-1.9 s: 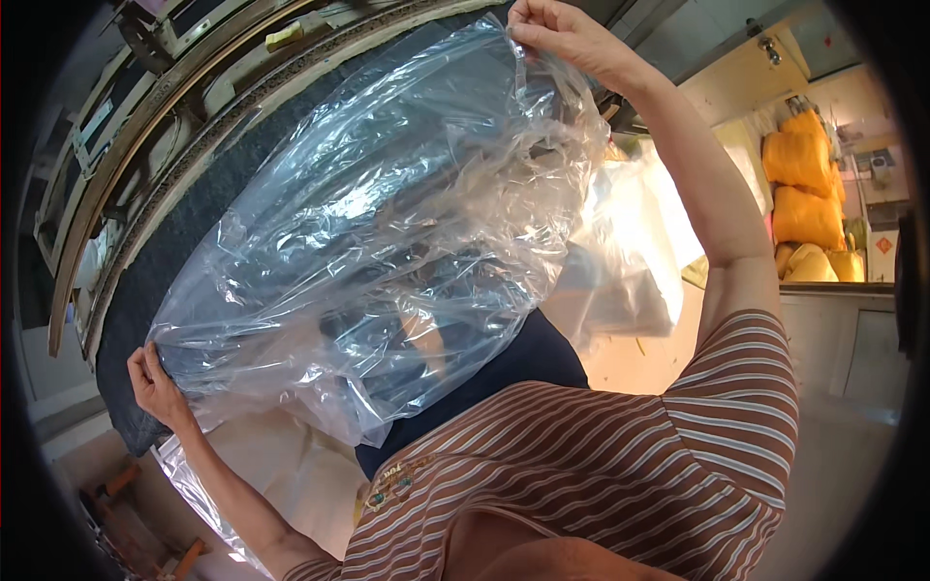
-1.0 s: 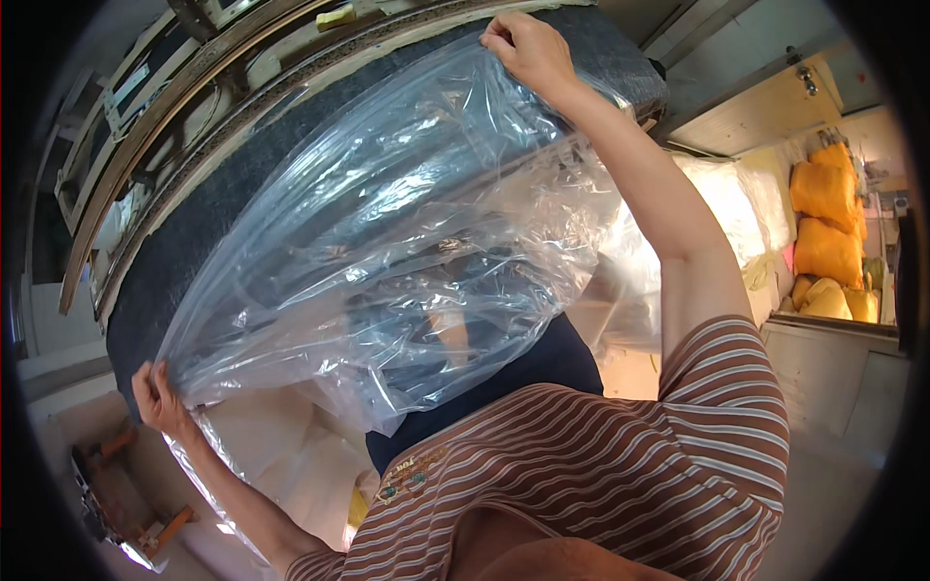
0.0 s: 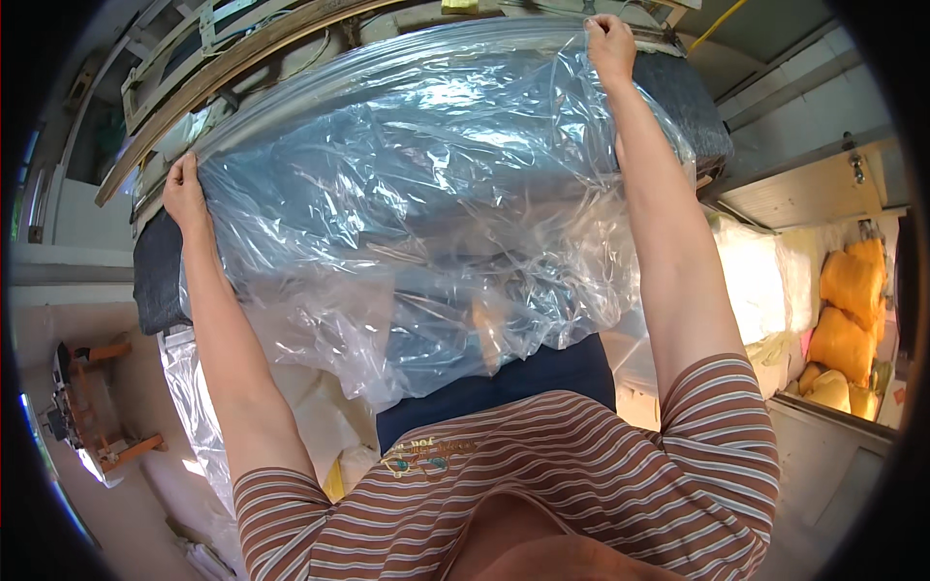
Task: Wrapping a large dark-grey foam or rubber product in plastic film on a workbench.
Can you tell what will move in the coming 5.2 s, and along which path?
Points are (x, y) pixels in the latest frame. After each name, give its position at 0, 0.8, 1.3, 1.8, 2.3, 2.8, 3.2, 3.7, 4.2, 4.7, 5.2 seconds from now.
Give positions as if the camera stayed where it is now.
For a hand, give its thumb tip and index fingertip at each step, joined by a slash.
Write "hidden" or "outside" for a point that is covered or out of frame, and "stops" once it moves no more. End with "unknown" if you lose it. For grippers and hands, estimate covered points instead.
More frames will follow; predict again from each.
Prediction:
large clear plastic bag: (429, 211) (430, 199) (445, 224) (466, 274) (506, 288) (504, 267) (425, 229) (424, 222) (432, 212) (446, 225) (478, 304)
left hand: (191, 153)/(194, 155) (174, 157)/(179, 164) (169, 204)/(161, 199) (572, 232)/(562, 218) (575, 265)/(568, 258) (538, 211)/(521, 204) (426, 66)/(414, 72) (418, 36)/(394, 52) (424, 41)/(403, 61) (401, 144)/(411, 161) (474, 213)/(466, 167)
right hand: (591, 20)/(595, 19) (614, 13)/(626, 24) (615, 96)/(608, 97) (635, 185)/(621, 185) (643, 210)/(641, 202) (655, 154)/(665, 140) (505, 38)/(511, 37) (510, 24)/(532, 18) (572, 8)/(575, 19) (562, 99)/(551, 88) (565, 223)/(550, 179)

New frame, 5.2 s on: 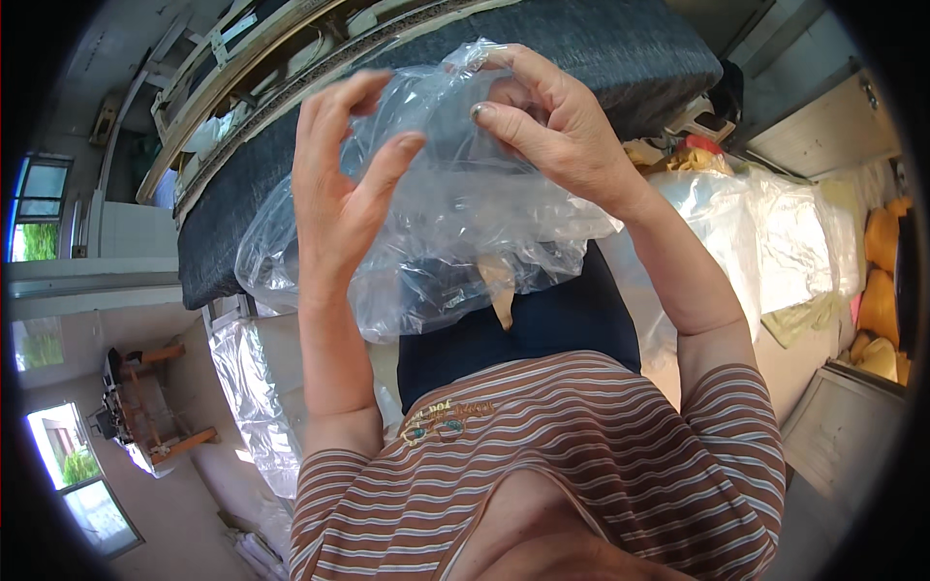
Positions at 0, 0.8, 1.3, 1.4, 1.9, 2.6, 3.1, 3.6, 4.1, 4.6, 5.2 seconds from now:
large clear plastic bag: (421, 203) (376, 239) (518, 139) (533, 155) (468, 176) (437, 204) (440, 203) (408, 199) (419, 201) (430, 246) (391, 238)
left hand: (406, 129)/(391, 95) (224, 273)/(177, 242) (249, 217)/(250, 211) (222, 251)/(221, 250) (170, 266)/(164, 268) (182, 214)/(184, 217) (180, 211)/(181, 216) (180, 213)/(178, 219) (186, 213)/(187, 214) stops
right hand: (483, 119)/(467, 89) (646, 60)/(637, 65) (718, 15)/outside (714, 35)/(712, 11) (667, 14)/(671, 6) (520, 290)/(511, 290) (514, 183)/(521, 199) (502, 197)/(500, 189) (689, 127)/(693, 84) (675, 175)/(673, 171) (723, 177)/(690, 156)

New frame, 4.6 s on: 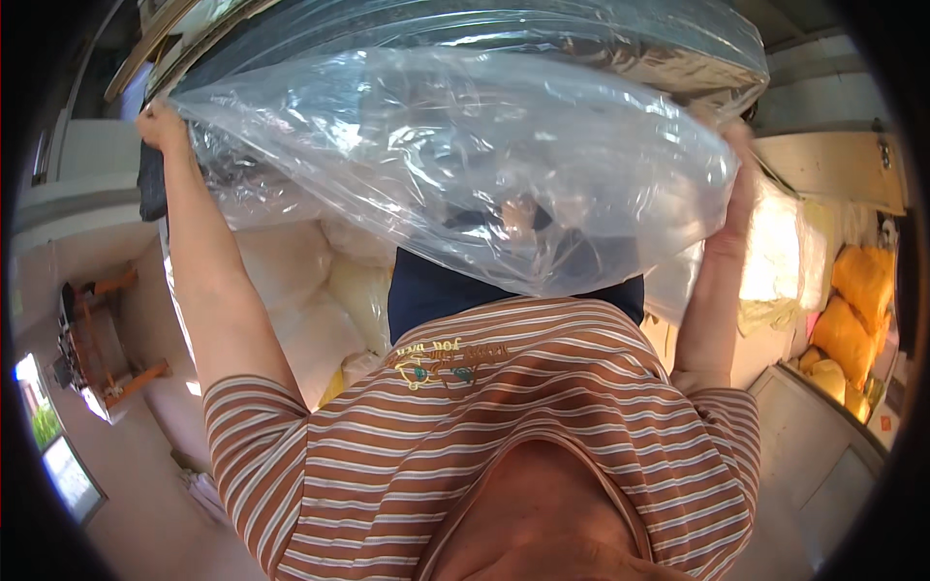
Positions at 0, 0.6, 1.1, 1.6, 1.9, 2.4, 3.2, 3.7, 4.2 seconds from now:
large clear plastic bag: (472, 153) (437, 132) (553, 100) (514, 105) (536, 106) (526, 94) (521, 106) (521, 119) (510, 121)
left hand: (165, 89)/(164, 96) (169, 84)/(166, 90) (179, 80)/(173, 83) (146, 131)/(143, 135) (143, 142)/(141, 147) stops
right hand: (736, 160)/(736, 155) (774, 179)/(755, 149) (832, 152)/(827, 140) (720, 189)/(707, 177) (794, 153)/(784, 132) (718, 74)/(718, 50) (746, 48)/(732, 50) (772, 113)/(734, 81) (707, 89)/(716, 98)

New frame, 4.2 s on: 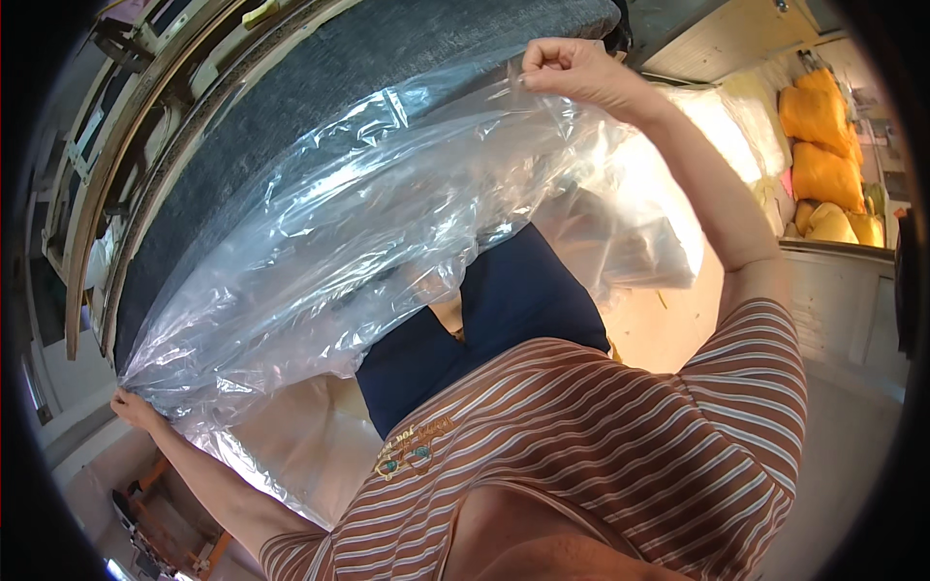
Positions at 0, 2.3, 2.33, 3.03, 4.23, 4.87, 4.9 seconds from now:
large clear plastic bag: (378, 232) (281, 252) (280, 247) (365, 186) (384, 212) (369, 192) (368, 192)
left hand: (117, 391)/(118, 393) (100, 344)/(107, 345) (100, 342)/(107, 348) (138, 280)/(132, 270) (161, 320)/(164, 330) stops
right hand: (526, 91)/(543, 90) outside outside (593, 24)/(586, 10) (582, 50)/(570, 51) outside outside

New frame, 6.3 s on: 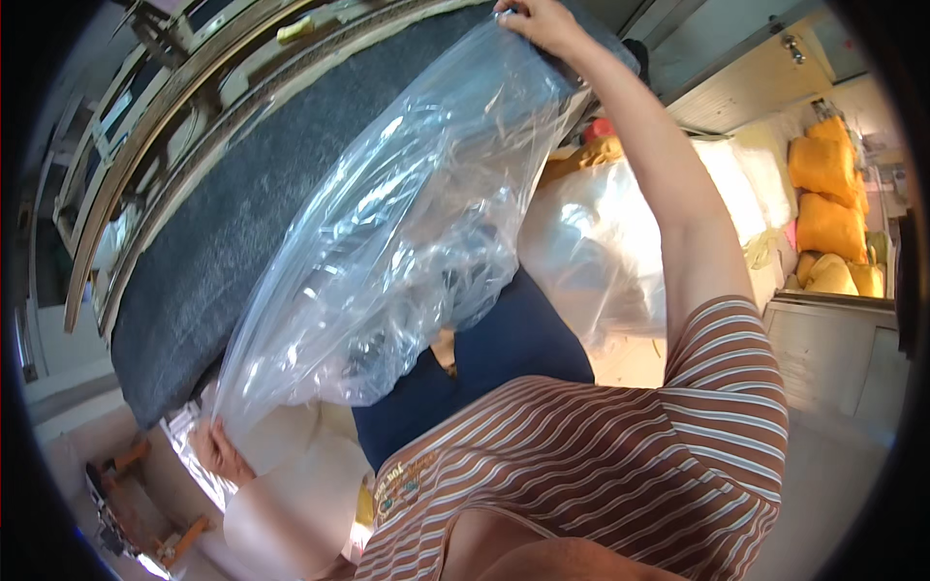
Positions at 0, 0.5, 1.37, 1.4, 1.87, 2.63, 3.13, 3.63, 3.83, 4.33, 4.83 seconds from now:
large clear plastic bag: (400, 240) (316, 227) (329, 217) (329, 216) (296, 244) (387, 278) (286, 363) (372, 454) (393, 465) (348, 365) hidden
left hand: (208, 418)/(204, 416) (123, 306)/(127, 301) (121, 263)/(129, 271) (119, 265)/(127, 272) (112, 310)/(117, 305) (383, 327)/(377, 314) (305, 364)/(275, 353) outside outside (337, 337)/(323, 329) (351, 197)/(345, 190)
right hand: (507, 18)/(513, 16) outside outside outside outside (461, 259)/(437, 219) (294, 372)/(259, 362) (442, 78)/(421, 66) (506, 47)/(497, 33) (541, 40)/(533, 22) (534, 56)/(524, 26)

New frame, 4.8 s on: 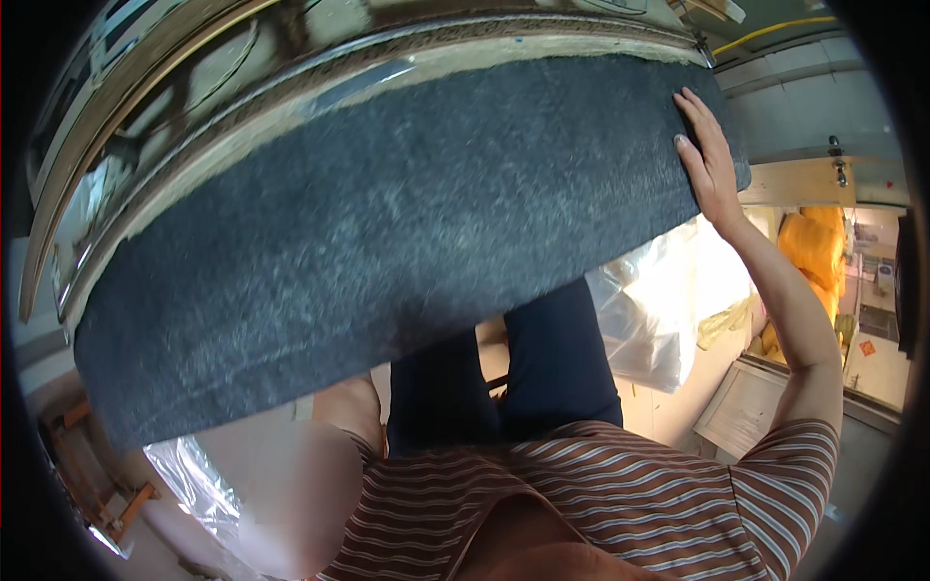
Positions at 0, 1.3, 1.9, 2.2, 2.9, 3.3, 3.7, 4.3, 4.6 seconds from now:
large clear plastic bag: hidden (648, 322) (638, 290) (626, 289) (737, 331) (737, 290) (549, 304) (427, 342) (413, 330)
left hand: (381, 192)/(370, 179) (316, 525)/(311, 523) (406, 343)/(394, 317) (423, 335)/(404, 307) (683, 330)/(693, 259) (541, 382)/(529, 301) (68, 387)/(43, 364) (143, 338)/(114, 337) (131, 295)/(100, 288)
right hand: (685, 139)/(683, 101) (708, 214)/(722, 200) (666, 245)/(661, 246) (627, 261)/(628, 269) (716, 279)/(707, 267) unknown

